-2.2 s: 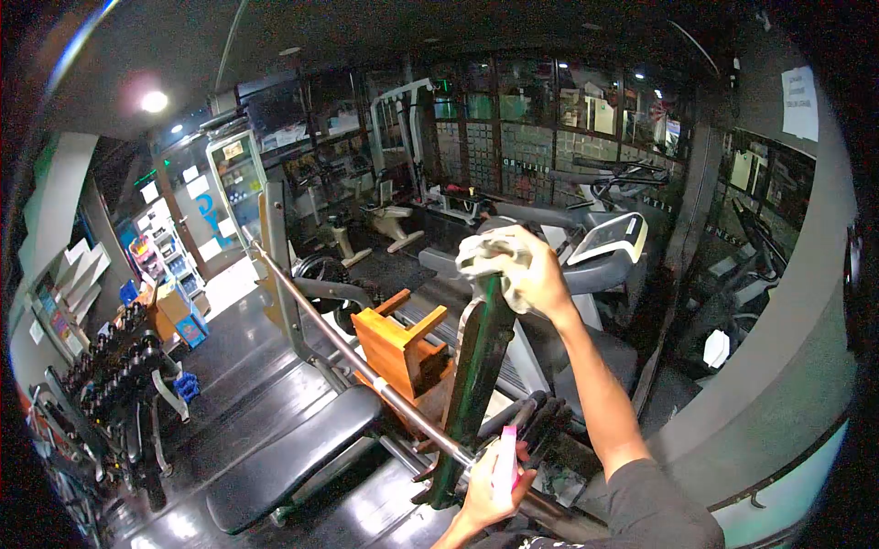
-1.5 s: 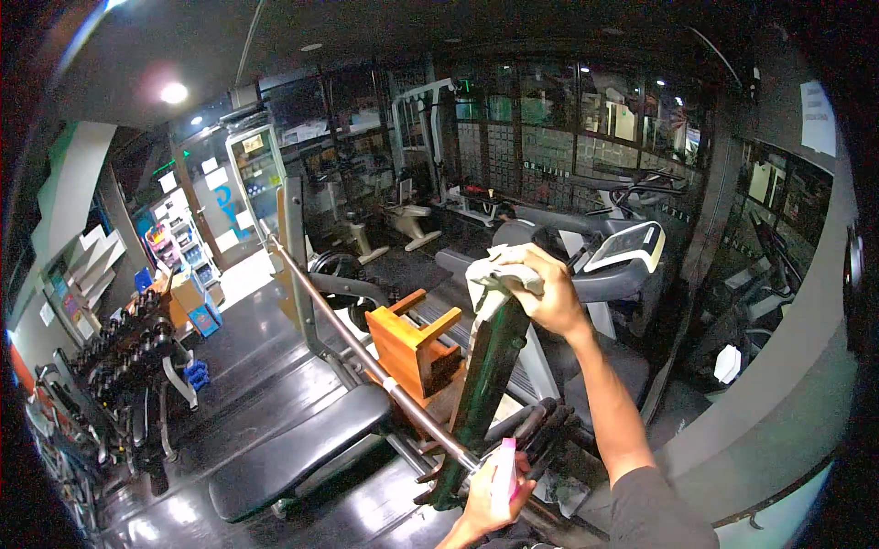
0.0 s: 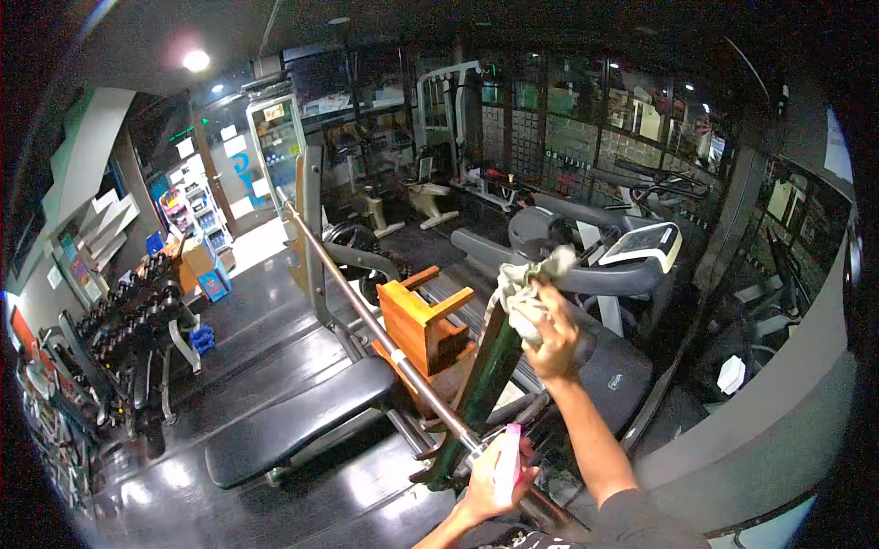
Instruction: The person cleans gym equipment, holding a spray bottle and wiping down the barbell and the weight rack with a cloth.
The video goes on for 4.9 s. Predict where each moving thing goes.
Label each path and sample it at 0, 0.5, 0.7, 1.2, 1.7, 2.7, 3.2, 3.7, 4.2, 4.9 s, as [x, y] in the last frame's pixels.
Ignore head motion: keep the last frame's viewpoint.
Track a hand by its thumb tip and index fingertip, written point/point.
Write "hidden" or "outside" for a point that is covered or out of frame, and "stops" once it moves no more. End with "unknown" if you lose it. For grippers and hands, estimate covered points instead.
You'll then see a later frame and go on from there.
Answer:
off-white cleaning cloth: [530, 290] [564, 308] [531, 261] [490, 375] [512, 349] [558, 284] [492, 380] [551, 274] [533, 254] [561, 297]
right hand: [525, 326]/[520, 302] [562, 324]/[575, 299] [517, 289]/[541, 247] [506, 390]/[495, 372] [570, 330]/[544, 311] [542, 301]/[560, 271] [499, 392]/[496, 376] [551, 288]/[560, 253] [535, 270]/[539, 238] [565, 266]/[556, 254]

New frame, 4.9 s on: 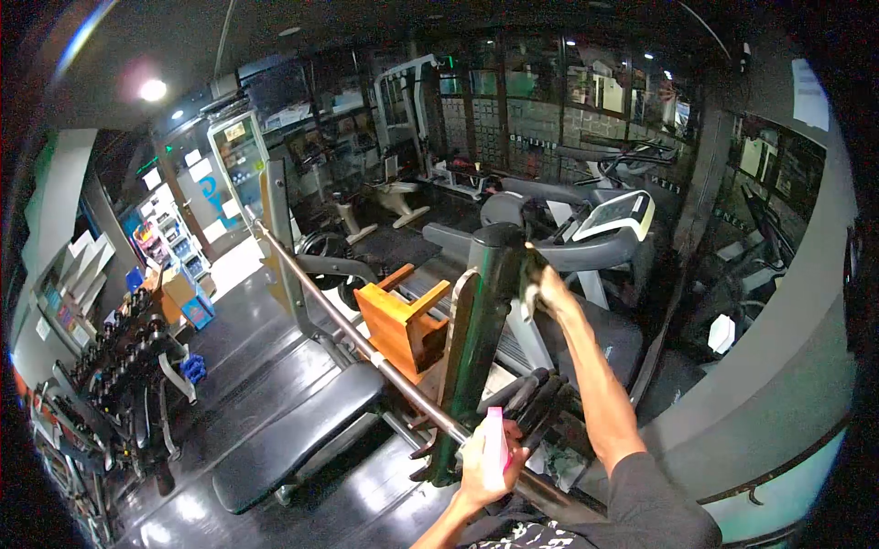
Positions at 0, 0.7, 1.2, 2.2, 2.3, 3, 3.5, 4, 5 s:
off-white cleaning cloth: [530, 279] [509, 226] [521, 316] [505, 360] [510, 334] [518, 296] [490, 379] [481, 329] [505, 354]
spray bottle with pink and white nozzle: [496, 450] [489, 448] [493, 451] [485, 459] [496, 460] [493, 467] [498, 463] [476, 468] [491, 462]
left hand: [525, 447]/[513, 426] [521, 441]/[509, 425] [523, 444]/[512, 428] [519, 449]/[505, 431] [525, 455]/[512, 433] [511, 452]/[515, 444] [514, 448]/[516, 439] [511, 452]/[500, 432] [521, 453]/[513, 432]
right hand: [529, 247]/[519, 237] [496, 209]/[484, 205] [517, 298]/[515, 285] [504, 361]/[512, 342] [504, 345]/[517, 320] [505, 316]/[524, 284] [487, 382]/[490, 364] [479, 352]/[480, 330] [506, 350]/[514, 329]

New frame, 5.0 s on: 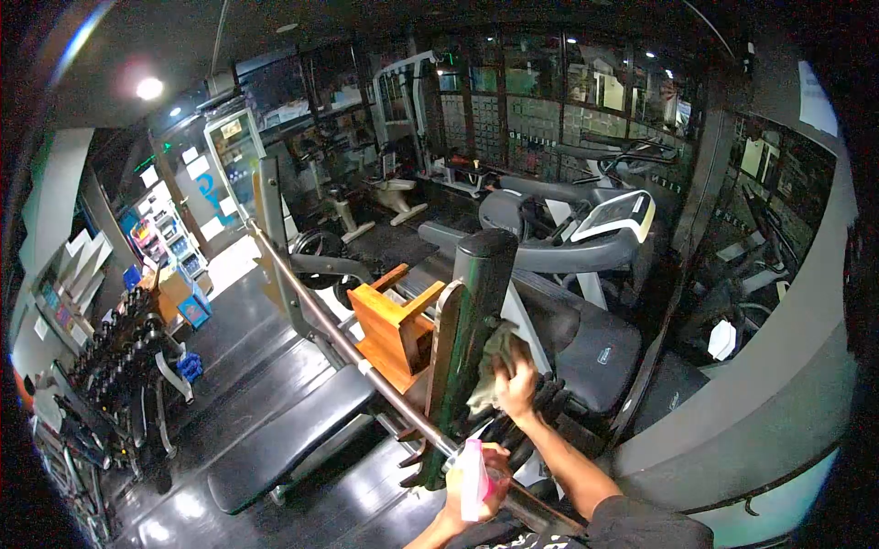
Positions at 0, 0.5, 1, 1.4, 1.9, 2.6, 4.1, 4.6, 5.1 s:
off-white cleaning cloth: [494, 365] [484, 362] [489, 304] [520, 308] [541, 248] [468, 233] [494, 362] [515, 284] [489, 401]
spray bottle with pink and white nozzle: [475, 480] [465, 482] [483, 480] [473, 479] [460, 478] [478, 479] [487, 467] [492, 466] [445, 490]
right hand: [496, 361]/[505, 339] [486, 367]/[489, 345] [505, 323]/[496, 309] [525, 312]/[525, 284] [549, 263]/[550, 235] [492, 240]/[495, 214] [495, 336]/[501, 321] [519, 281]/[526, 266] [484, 390]/[491, 378]

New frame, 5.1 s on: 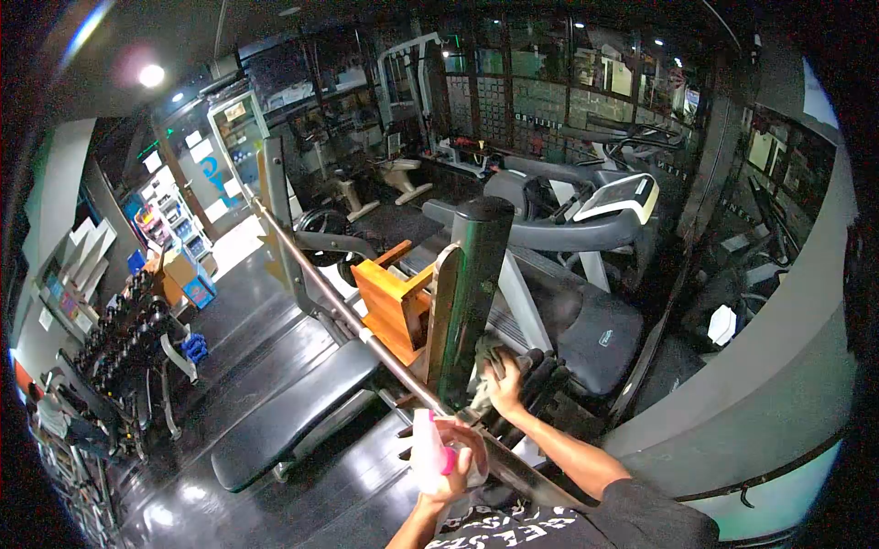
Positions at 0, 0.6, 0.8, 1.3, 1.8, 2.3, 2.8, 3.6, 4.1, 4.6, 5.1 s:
off-white cleaning cloth: [488, 371] [459, 393] [487, 354] [469, 391] [464, 335] [476, 321] [461, 380] [486, 355] [464, 384] [470, 396] [448, 410]
spray bottle with pink and white nozzle: [439, 453] [402, 471] [392, 475] [397, 473] [390, 472] [417, 461] [410, 465] [423, 462] [416, 484] [403, 478] [361, 422]
left hand: [473, 443]/[452, 420] [426, 456]/[408, 440] [415, 465]/[400, 446] [418, 463]/[402, 443] [414, 461]/[395, 439] [446, 463]/[429, 438] [437, 464]/[422, 441] [453, 455]/[440, 433] [443, 477]/[401, 439] [427, 467]/[386, 429] [385, 420]/[376, 397]
right hand: [482, 360]/[489, 347] [475, 400]/[464, 390] [490, 365]/[490, 348] [481, 394]/[466, 388] [467, 353]/[462, 348] [476, 341]/[473, 324] [478, 388]/[464, 373] [488, 369]/[489, 349] [470, 393]/[465, 381] [487, 419]/[478, 396] [449, 430]/[436, 415]

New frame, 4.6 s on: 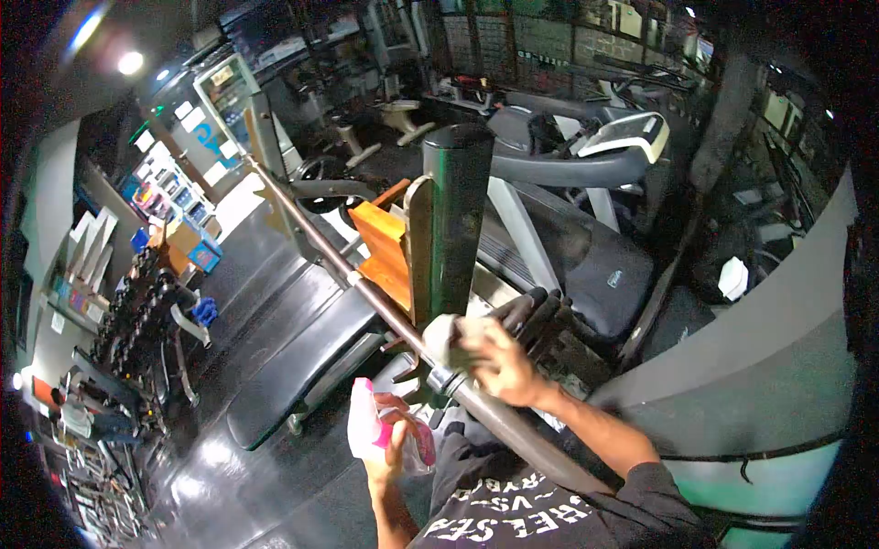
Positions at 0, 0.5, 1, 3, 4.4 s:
off-white cleaning cloth: [453, 340] [431, 355] [415, 345] [520, 429] [561, 455]
spray bottle with pink and white nozzle: [382, 430] [342, 371] [355, 356] [374, 370] [412, 380]
left hand: [405, 418]/[366, 377] [364, 367]/[357, 344] [379, 368]/[381, 342] [387, 394]/[412, 348] [422, 405]/[440, 362]
right hand: [473, 365]/[462, 340] [433, 377]/[418, 361] [429, 359]/[427, 339] [520, 433]/[533, 424] [571, 457]/[590, 448]

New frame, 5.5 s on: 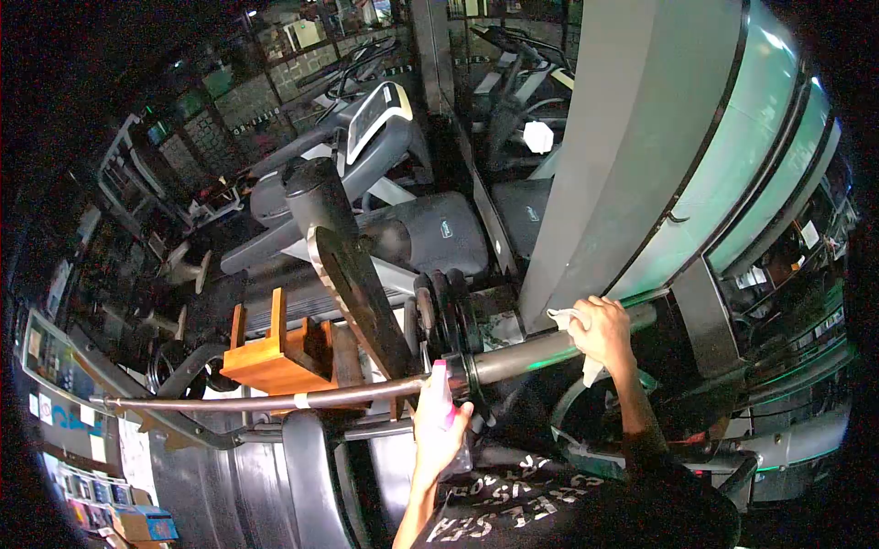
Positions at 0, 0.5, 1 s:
off-white cleaning cloth: [577, 334] [460, 352] [519, 330]
left hand: [470, 405]/[440, 364] [456, 403]/[424, 362] [454, 398]/[421, 354]
right hand: [578, 318]/[582, 311] [480, 367]/[468, 353] [540, 346]/[532, 331]

